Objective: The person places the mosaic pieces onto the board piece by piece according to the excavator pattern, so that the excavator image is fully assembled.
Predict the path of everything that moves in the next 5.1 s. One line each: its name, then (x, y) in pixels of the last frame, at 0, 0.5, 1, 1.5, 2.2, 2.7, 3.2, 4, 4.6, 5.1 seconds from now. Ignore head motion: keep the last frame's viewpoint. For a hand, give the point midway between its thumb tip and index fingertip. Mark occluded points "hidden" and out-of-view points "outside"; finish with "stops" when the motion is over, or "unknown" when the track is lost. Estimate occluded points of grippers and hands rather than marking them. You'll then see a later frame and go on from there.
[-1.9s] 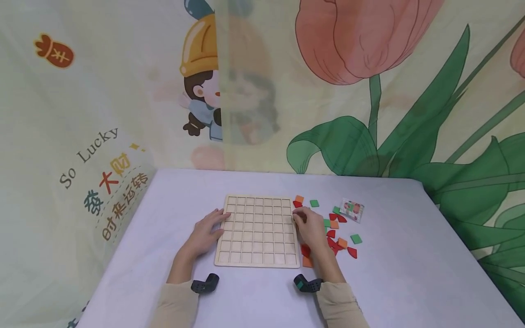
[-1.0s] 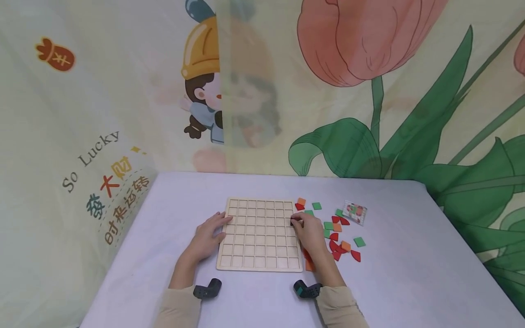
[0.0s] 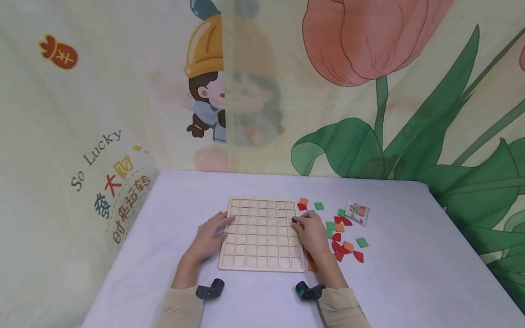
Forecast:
right hand: (291, 221) (292, 221) (299, 219) (292, 222) (296, 220) (338, 226) (335, 224) (337, 227) (337, 229) (335, 220)

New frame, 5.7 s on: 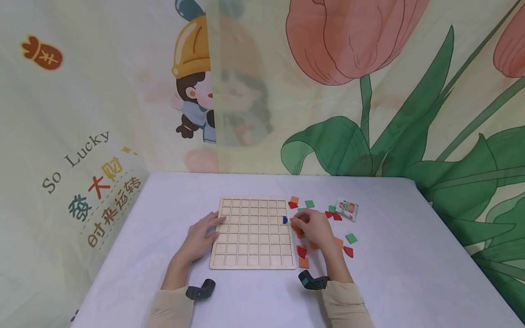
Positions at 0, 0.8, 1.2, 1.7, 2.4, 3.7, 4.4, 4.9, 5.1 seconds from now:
orange square tile: (294, 221) (283, 228) stops
right hand: (293, 220) (282, 227) (282, 225) (282, 221) (282, 220) (281, 225) (284, 222) (316, 221) (317, 223)

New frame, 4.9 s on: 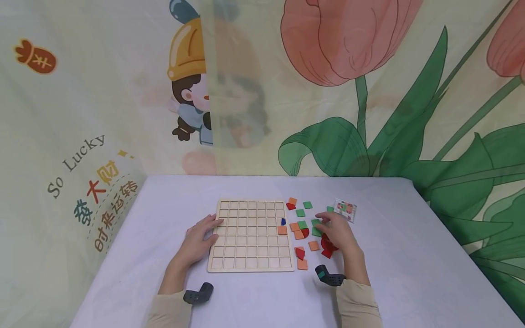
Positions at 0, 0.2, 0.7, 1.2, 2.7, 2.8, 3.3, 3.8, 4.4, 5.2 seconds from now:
green square tile: (316, 231) (316, 231) (316, 231) (316, 231) (315, 230) (312, 225) (274, 223) stops
right hand: (314, 222) (315, 224) (314, 225) (316, 225) (312, 230) (309, 225) (274, 222) stops

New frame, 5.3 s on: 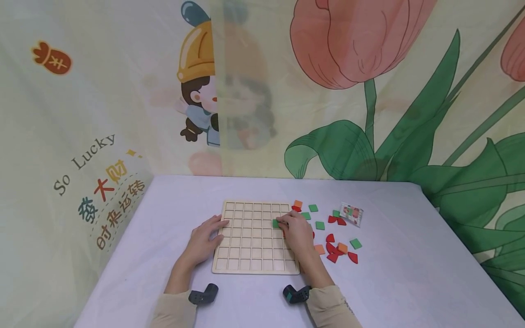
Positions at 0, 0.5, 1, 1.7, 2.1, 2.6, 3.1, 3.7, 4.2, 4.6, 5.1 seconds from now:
green square tile: (320, 224) (320, 224) (320, 224) (320, 225) (320, 225) (318, 221) (278, 228) (276, 233) stops
right hand: (277, 222) (283, 221) (317, 225) (317, 226) (317, 226) (313, 221) (278, 226) (275, 231) (276, 231) (308, 226) (307, 229)

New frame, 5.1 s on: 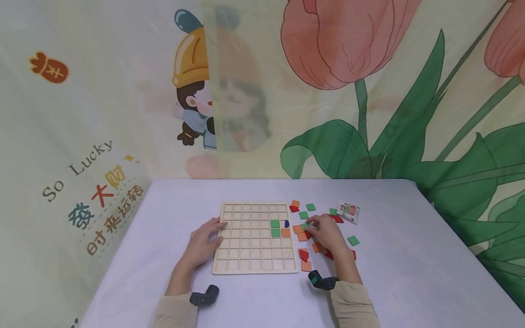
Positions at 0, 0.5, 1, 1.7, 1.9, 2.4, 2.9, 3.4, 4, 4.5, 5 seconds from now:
green square tile: (305, 227) (306, 227) (307, 226) (306, 226) (307, 225) (301, 216) (267, 230) stops
right hand: (305, 227) (307, 228) (307, 227) (307, 226) (307, 225) (301, 216) (267, 229) (265, 231) (265, 231) (266, 232) (299, 216)

